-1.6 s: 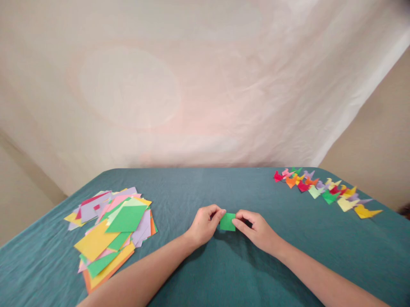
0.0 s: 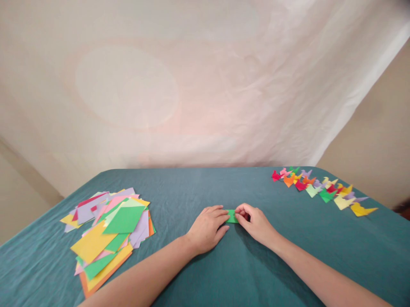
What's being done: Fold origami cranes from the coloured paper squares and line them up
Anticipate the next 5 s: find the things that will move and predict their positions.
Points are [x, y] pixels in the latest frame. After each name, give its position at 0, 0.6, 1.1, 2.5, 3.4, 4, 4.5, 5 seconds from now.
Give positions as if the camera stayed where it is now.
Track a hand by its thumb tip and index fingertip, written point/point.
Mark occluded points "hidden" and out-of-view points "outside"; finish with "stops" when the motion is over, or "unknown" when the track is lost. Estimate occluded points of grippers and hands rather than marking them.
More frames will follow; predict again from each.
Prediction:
left hand: [229, 229]/[234, 219] [229, 230]/[234, 222] [231, 233]/[237, 225] [232, 238]/[234, 225] stops
right hand: [238, 215]/[236, 216] [239, 226]/[234, 219] [240, 224]/[233, 220] [238, 214]/[236, 218] stops

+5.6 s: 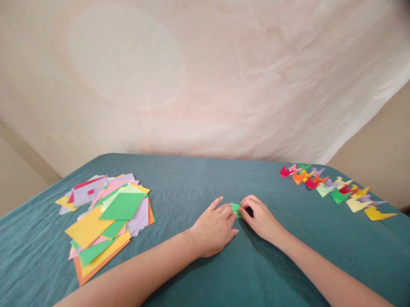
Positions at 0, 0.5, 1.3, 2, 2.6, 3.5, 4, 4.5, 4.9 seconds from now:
right hand: [242, 209]/[243, 213] [242, 208]/[243, 212] [251, 218]/[238, 216] [250, 220]/[237, 215] [250, 220]/[237, 213] [242, 207]/[243, 213] stops

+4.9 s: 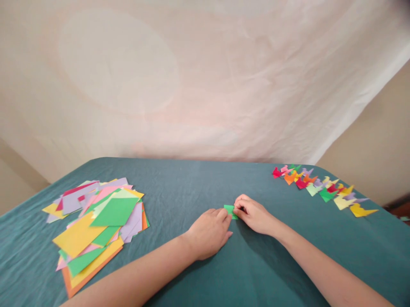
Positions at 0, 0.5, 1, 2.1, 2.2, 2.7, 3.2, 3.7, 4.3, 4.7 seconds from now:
right hand: [235, 210]/[237, 215] [236, 210]/[237, 213] [236, 210]/[236, 211] [234, 212]/[238, 208] [235, 213]/[238, 207] [236, 213]/[238, 205] [238, 213]/[239, 204] [251, 211]/[238, 208] [245, 221]/[232, 214] [245, 219]/[234, 215]

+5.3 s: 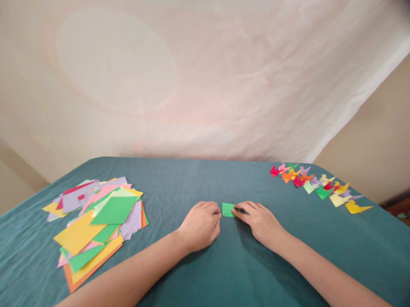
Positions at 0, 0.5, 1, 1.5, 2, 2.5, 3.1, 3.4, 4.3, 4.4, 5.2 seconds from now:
folded green origami paper: [229, 210] [228, 210] [228, 210] [229, 209] [228, 210] [227, 209] [223, 210] [220, 219] [220, 210] [220, 210] [219, 207]
left hand: [220, 222]/[222, 222] [223, 221]/[229, 216] [226, 223]/[228, 219] [217, 211]/[221, 213] [217, 212]/[223, 211] [218, 207]/[219, 201] [221, 207]/[221, 214] [223, 211]/[221, 215] [222, 205]/[219, 209] [222, 204]/[219, 209] [219, 201]/[216, 206]
right hand: [243, 216]/[232, 213] [243, 218]/[232, 213] [244, 218]/[232, 212] [245, 211]/[239, 197] [229, 211]/[235, 206] [232, 207]/[232, 206] [229, 208]/[228, 215] [225, 216]/[228, 223] [224, 215]/[227, 224] [225, 214]/[227, 223] [229, 207]/[225, 218]

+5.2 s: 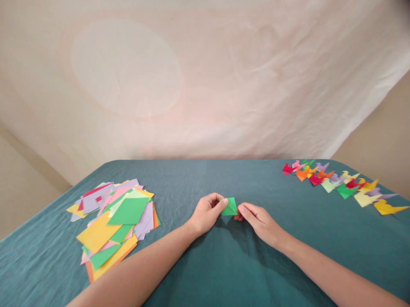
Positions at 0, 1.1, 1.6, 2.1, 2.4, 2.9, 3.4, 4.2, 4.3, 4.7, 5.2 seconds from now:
folded green origami paper: [229, 207] [236, 212] [237, 212] [238, 212] [238, 213] [238, 213] [237, 213] [236, 212] stops
left hand: [229, 201]/[227, 206] [236, 224]/[239, 213] [235, 221]/[239, 219] [235, 218]/[235, 219] [234, 214]/[235, 216] [235, 210]/[234, 214] [235, 219]/[234, 221] [234, 219]/[236, 219] [232, 218]/[234, 219] [229, 214]/[232, 217] [231, 211]/[231, 213]
right hand: [240, 208]/[236, 219] [244, 209]/[243, 217] [245, 213]/[247, 217] [244, 213]/[237, 214] [243, 213]/[238, 214] [242, 215]/[238, 214] [241, 216]/[239, 214] [241, 215]/[232, 211] [240, 217]/[231, 213] [242, 219]/[232, 219] [253, 219]/[234, 221]

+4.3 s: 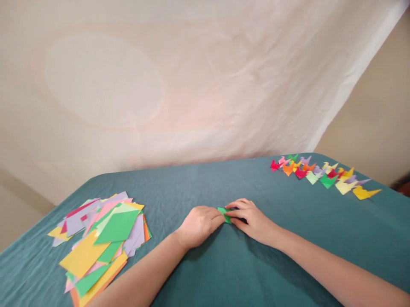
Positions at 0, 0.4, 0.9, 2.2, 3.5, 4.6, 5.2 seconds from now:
left hand: [223, 223]/[225, 223] [220, 219]/[224, 221] [221, 215]/[222, 218] [220, 211]/[221, 213] [231, 240]/[225, 217] [223, 213]/[222, 215] [223, 212]/[222, 214]
right hand: [231, 220]/[222, 217] [232, 222]/[223, 223] [243, 221]/[225, 225] [239, 222]/[222, 221] [240, 223]/[223, 222] [242, 221]/[223, 220] [241, 220]/[225, 223]

